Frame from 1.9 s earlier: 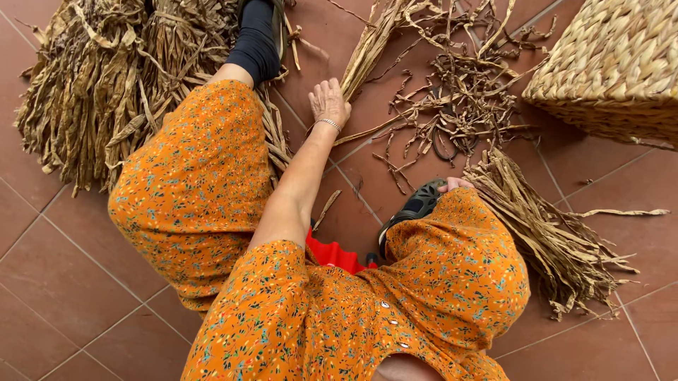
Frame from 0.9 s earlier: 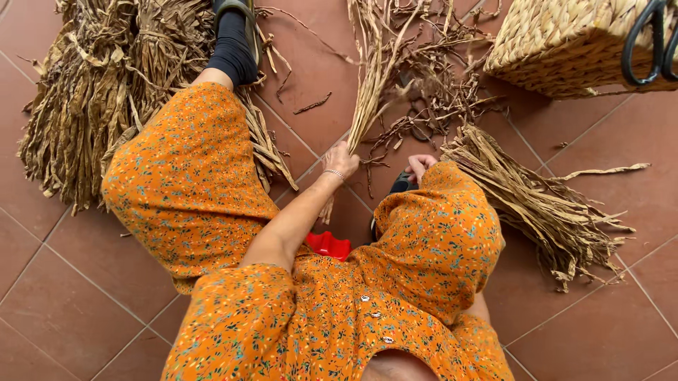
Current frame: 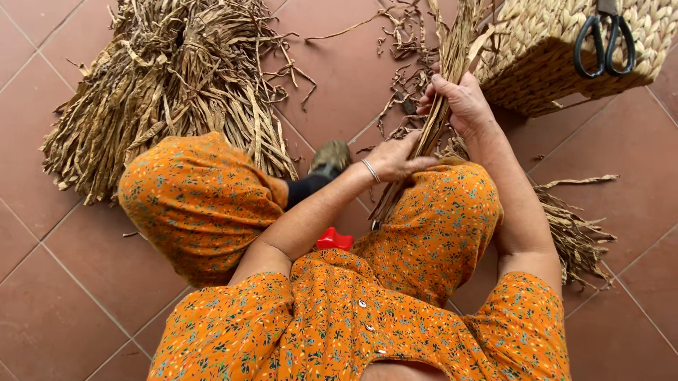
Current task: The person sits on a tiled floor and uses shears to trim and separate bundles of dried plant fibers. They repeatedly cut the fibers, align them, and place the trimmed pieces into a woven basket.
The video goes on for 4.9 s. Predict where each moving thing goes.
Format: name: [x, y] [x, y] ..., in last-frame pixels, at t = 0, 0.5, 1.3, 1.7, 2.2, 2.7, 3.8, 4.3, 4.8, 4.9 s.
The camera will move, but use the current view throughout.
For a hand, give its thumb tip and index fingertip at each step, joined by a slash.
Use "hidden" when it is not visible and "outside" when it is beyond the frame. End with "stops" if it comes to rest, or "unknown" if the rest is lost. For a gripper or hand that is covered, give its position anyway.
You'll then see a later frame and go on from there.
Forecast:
thin bunch of long dried fibers: [445, 90] [449, 78] outside [440, 41] [451, 31] [452, 14] [466, 67] [428, 60] [333, 46] [328, 43]
left hand: [431, 159]/[418, 142] [400, 98]/[400, 102] [495, 5]/outside [455, 71]/[464, 28] [447, 79]/[445, 17] [412, 66]/[396, 3] unknown
right hand: [435, 76]/[436, 68] [439, 62]/[440, 53] [434, 18]/[436, 2] [436, 55]/[429, 44] [425, 49]/[420, 44] [431, 0]/[427, 9] [463, 30]/[454, 38] [433, 20]/[421, 26] outside [448, 8]/outside

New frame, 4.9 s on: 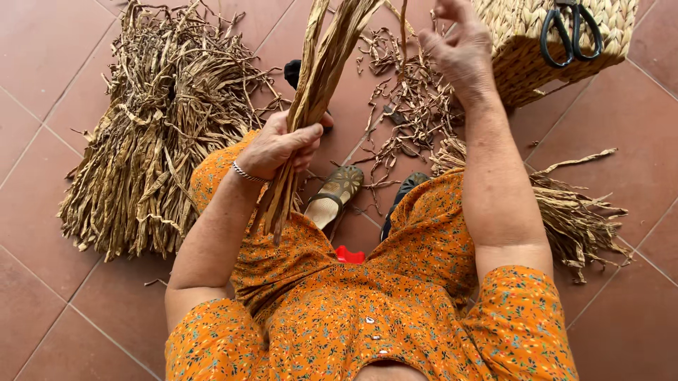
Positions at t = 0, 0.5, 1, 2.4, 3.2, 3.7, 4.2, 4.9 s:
thin bunch of long dried fibers: [318, 79] [303, 102] [312, 100] [318, 118] [307, 153] [312, 145] [312, 185] [319, 140]
left hand: [319, 129]/[328, 125] [303, 155]/[317, 150] [336, 114]/[337, 114] [316, 163]/[311, 154] [249, 221]/[254, 198] [286, 213]/[283, 186] [249, 262]/[236, 216] [328, 149]/[325, 156]
right hand: [423, 28]/[436, 4] [393, 39]/[403, 35] [383, 63]/[371, 58] outside/[408, 8] [518, 41]/[509, 52] [352, 161]/[315, 139] [385, 94]/[368, 106] [409, 55]/[395, 60]

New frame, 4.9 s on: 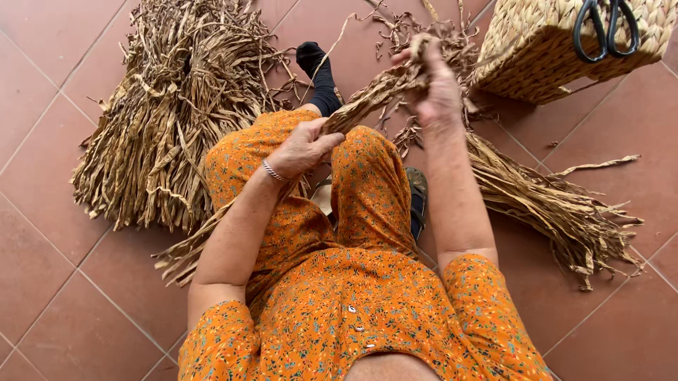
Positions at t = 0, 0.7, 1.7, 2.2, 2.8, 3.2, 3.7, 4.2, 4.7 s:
thin bunch of long dried fibers: [334, 125] [292, 112] [292, 108] [304, 111] [303, 103] [309, 97] [311, 95] [295, 98] [294, 102]
black-handled shears: [605, 16] [605, 16] [497, 101] [421, 85] [391, 147] [381, 151] [379, 148] [415, 137] [437, 104]
left hand: [342, 135]/[339, 142] [312, 108]/[311, 101] [312, 101]/[309, 99] [327, 110]/[321, 106] [325, 97]/[323, 90] [333, 101]/[324, 90] [333, 99]/[329, 88] [306, 90]/[314, 91] [297, 104]/[307, 113]
right hand: [434, 41]/[419, 47] [599, 61]/[591, 69] [507, 117]/[471, 98] [438, 99]/[402, 87] [417, 167]/[381, 146] [411, 155]/[369, 158] [402, 152]/[365, 159] [454, 135]/[392, 137] [461, 111]/[412, 104]

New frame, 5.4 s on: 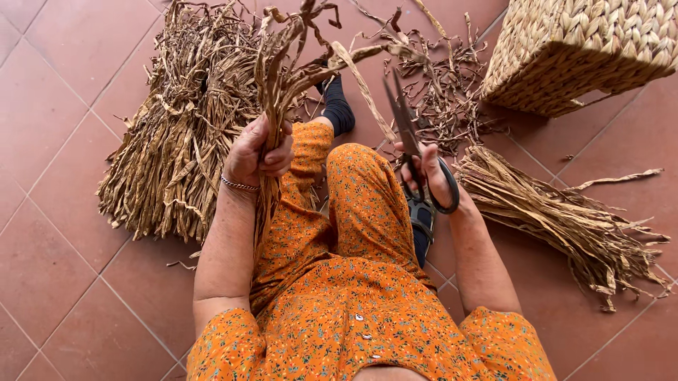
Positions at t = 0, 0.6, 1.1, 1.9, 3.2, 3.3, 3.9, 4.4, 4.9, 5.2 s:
thin bunch of long dried fibers: [272, 127] [290, 142] [287, 146] [299, 162] [314, 170] [314, 170] [315, 168] [319, 170] [317, 166] [313, 165]
black-handled shears: [413, 150] [394, 96] [473, 126] [429, 160] [403, 179] [405, 179] [404, 184] [408, 179] [408, 183] [450, 171]
left hand: [262, 115]/[287, 128] [283, 140]/[303, 158] [295, 147]/[299, 152] [309, 173]/[310, 175] [332, 184]/[333, 166] [333, 185]/[333, 168] [331, 175]/[334, 166] [328, 170]/[335, 176] [321, 163]/[331, 170] [321, 166]/[327, 173]
right hand: [436, 148]/[399, 153] [416, 93]/[385, 126] [487, 139]/[453, 120] [438, 171]/[416, 159] [422, 185]/[391, 181] [419, 186]/[394, 186] [417, 197]/[391, 181] [416, 194]/[398, 171] [420, 197]/[396, 184] [458, 189]/[429, 170]

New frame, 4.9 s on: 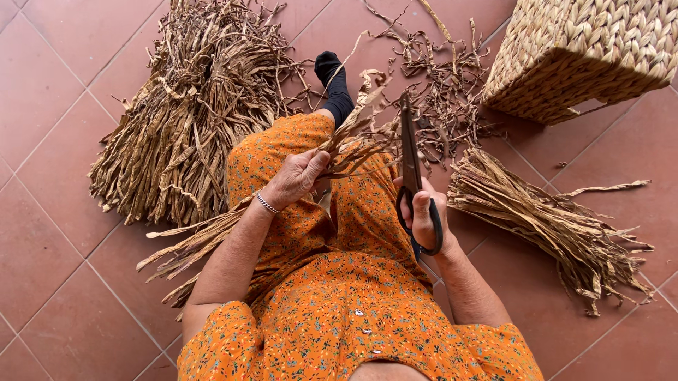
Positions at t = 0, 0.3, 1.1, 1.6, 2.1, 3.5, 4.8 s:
thin bunch of long dried fibers: [320, 159] [316, 158] [312, 166] [285, 159] [277, 159] [271, 131] hidden
black-handled shears: [412, 180] [455, 170] [425, 171] [450, 180] [455, 171] [414, 158] [613, 30]
left hand: [324, 156]/[333, 164] [324, 159]/[330, 167] [323, 173]/[323, 178] [284, 157]/[287, 167] [271, 152]/[283, 175] [255, 113]/[285, 139] unknown
right hand: [424, 195]/[398, 182] [463, 188]/[433, 169] [434, 185]/[413, 172] [469, 187]/[436, 170] [443, 188]/[453, 154] [437, 159]/[395, 168] [593, 26]/[622, 14]

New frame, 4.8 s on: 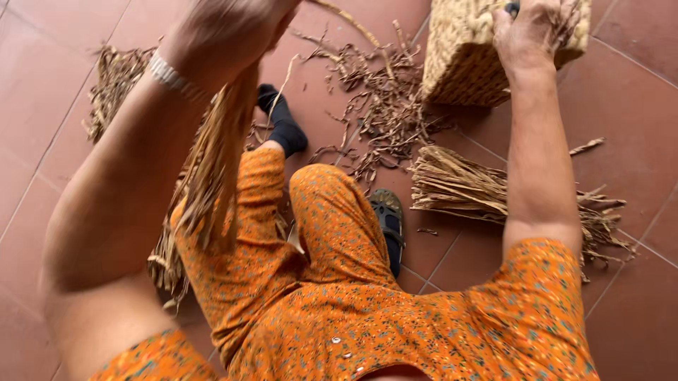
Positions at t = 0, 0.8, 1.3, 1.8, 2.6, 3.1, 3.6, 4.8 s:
thin bunch of long dried fibers: hidden hidden [549, 240] [513, 234] hidden hidden hidden hidden
thick bundle of trimmed dried fibers: [496, 193] [496, 193] [496, 193] [542, 201] [535, 197] [571, 195] [584, 189] [350, 6]
black-handled shears: [516, 11] hidden hidden hidden hidden hidden hidden outside

